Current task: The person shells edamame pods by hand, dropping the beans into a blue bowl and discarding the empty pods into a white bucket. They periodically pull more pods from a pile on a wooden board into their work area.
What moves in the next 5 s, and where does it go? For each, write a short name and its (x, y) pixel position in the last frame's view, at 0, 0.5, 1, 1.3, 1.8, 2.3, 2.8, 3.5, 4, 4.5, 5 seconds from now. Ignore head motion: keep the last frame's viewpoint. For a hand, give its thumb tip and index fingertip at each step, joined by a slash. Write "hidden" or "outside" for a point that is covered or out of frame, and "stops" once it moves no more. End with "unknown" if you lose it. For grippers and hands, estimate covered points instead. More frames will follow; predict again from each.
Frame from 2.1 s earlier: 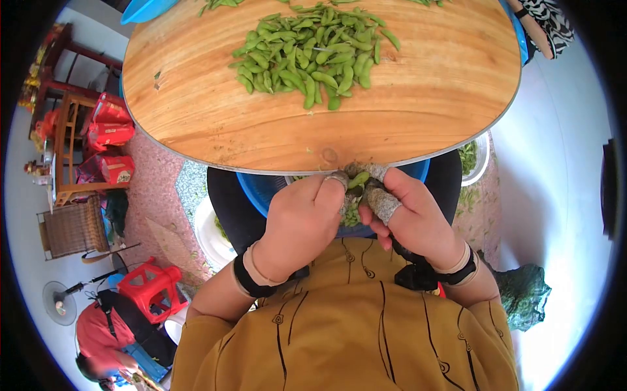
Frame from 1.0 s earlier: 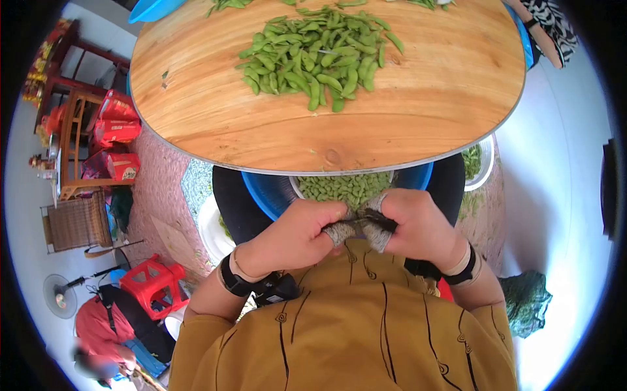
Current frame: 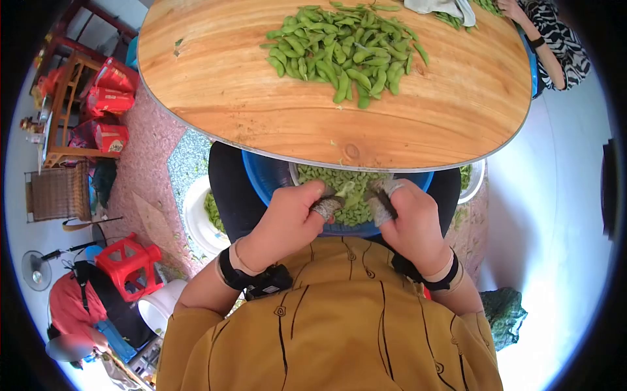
small dark shelling knife: (386, 203) (386, 206) (385, 27) (498, 84) (494, 223) (466, 182) (395, 164) (397, 182) (395, 191) (400, 199) (375, 209)
green edamame pod: (335, 200) (292, 205) hidden hidden hidden hidden hidden hidden hidden hidden hidden
green edamame pod: hidden hidden hidden hidden hidden (359, 87) (367, 178) (378, 180) (375, 184) (376, 197) (356, 199)
left hand: (321, 209)/(328, 204) (270, 210)/(277, 204) (239, 193)/(225, 177) (329, 133)/(337, 108) (357, 85)/(373, 67) (339, 81)/(349, 67) (349, 191)/(365, 177) (357, 199)/(364, 183) (349, 197)/(363, 187) (347, 217)/(373, 213) (332, 217)/(355, 212)
right hand: (378, 206)/(386, 199) (373, 216)/(379, 203) (370, 43)/(374, 25) (468, 71)/(471, 67) (500, 203)/(495, 201) (459, 188)/(454, 166) (386, 187)/(382, 169) (395, 197)/(378, 167) (398, 212)/(381, 200) (390, 207)/(394, 189) (380, 221)/(386, 206)

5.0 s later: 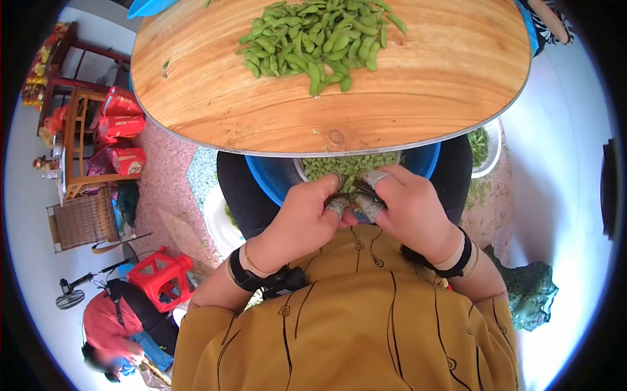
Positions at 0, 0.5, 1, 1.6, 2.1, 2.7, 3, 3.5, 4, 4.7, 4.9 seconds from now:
small dark shelling knife: (367, 193) (370, 189) (336, 79) (387, 147) (377, 161) (369, 177) (360, 177) (377, 179) (373, 185) (363, 77) (372, 76)
green edamame pod: (348, 185) (336, 192) (211, 207) hidden hidden hidden hidden hidden hidden hidden hidden
green edamame pod: (346, 84) (346, 84) (337, 84) (354, 155) (355, 160) (350, 170) (344, 174) (352, 176) (353, 189) hidden hidden
left hand: (327, 206)/(350, 198) (314, 208)/(334, 204) (216, 211)/(212, 190) (328, 181)/(343, 165) (321, 179)/(336, 162) (341, 184)/(352, 174) (332, 186)/(339, 184) (334, 178)/(344, 181) (344, 181)/(354, 185) (204, 214)/(190, 208) (224, 183)/(211, 168)
right hand: (375, 204)/(378, 188) (374, 201)/(375, 185) (342, 85)/(342, 73) (374, 165)/(371, 133) (376, 177)/(354, 157) (363, 191)/(348, 175) (357, 189)/(337, 180) (365, 192)/(361, 170) (363, 194)/(366, 181) (357, 88)/(370, 77) (357, 89)/(374, 77)

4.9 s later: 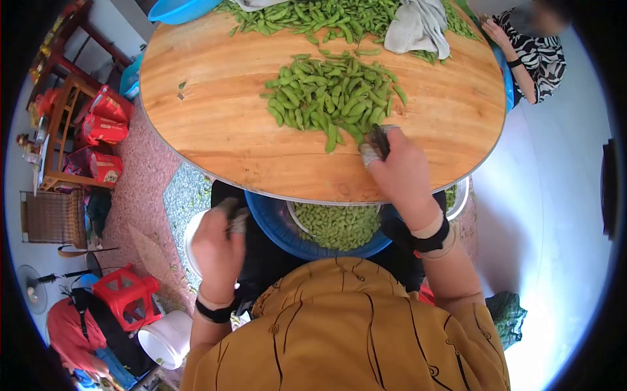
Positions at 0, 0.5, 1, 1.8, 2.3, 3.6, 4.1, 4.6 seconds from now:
small dark shelling knife: (379, 143) (409, 169) (422, 164) (405, 192) (385, 198) (377, 213) (408, 151) (395, 177)
green edamame pod: (357, 135) (382, 159) (396, 157) (380, 184) (363, 211) (360, 240) (219, 229) hidden
green edamame pod: hidden (386, 129) (386, 129) (386, 129) (386, 129) (386, 129) (386, 129) (362, 172)
left hand: (241, 218)/(231, 202) (367, 170)/(370, 165) (392, 169)/(395, 160) (366, 198)/(379, 183) (355, 222)/(369, 225) (353, 249)/(358, 245) (223, 234)/(214, 236) (351, 203)/(358, 197)
right hand: (366, 152)/(381, 144) (401, 170)/(407, 145) (425, 179)/(409, 152) (408, 210)/(391, 191) (376, 206)/(380, 192) (367, 228)/(358, 227) (396, 156)/(402, 145) (375, 189)/(383, 168)

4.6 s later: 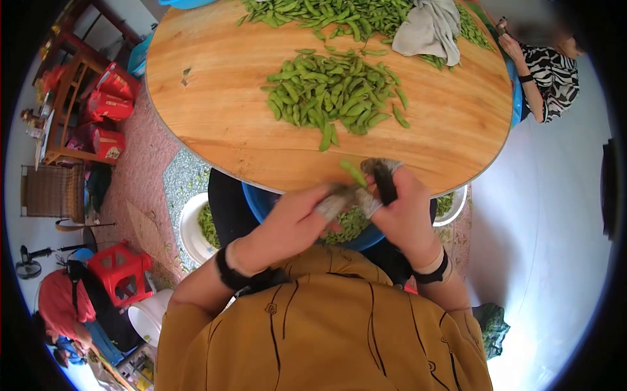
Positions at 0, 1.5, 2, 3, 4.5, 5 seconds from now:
small dark shelling knife: (384, 183) (367, 211) (352, 222) (356, 209) (363, 222) (415, 117)
green edamame pod: (354, 173) (349, 204) (336, 223) (316, 183) (340, 216) hidden
left hand: (337, 204)/(346, 198) (337, 218)/(345, 218) (322, 235)/(337, 235) (307, 199)/(322, 189) (324, 224)/(330, 231) (202, 225)/(195, 197)
right hand: (363, 192)/(373, 172) (368, 218)/(350, 205) (351, 234)/(358, 220) (348, 225)/(352, 207) (357, 231)/(364, 218) (408, 125)/(419, 119)

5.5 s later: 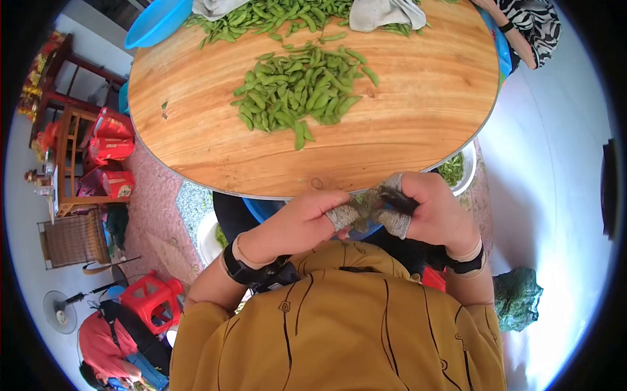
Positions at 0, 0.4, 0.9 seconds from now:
small dark shelling knife: (398, 200) (377, 184) (368, 195)
green edamame pod: (365, 203) (355, 173) (349, 197)
left hand: (349, 215)/(360, 213) (338, 197)/(350, 184) (336, 211)/(343, 207)
right hand: (382, 217)/(381, 201) (380, 198)/(363, 170) (370, 206)/(346, 193)

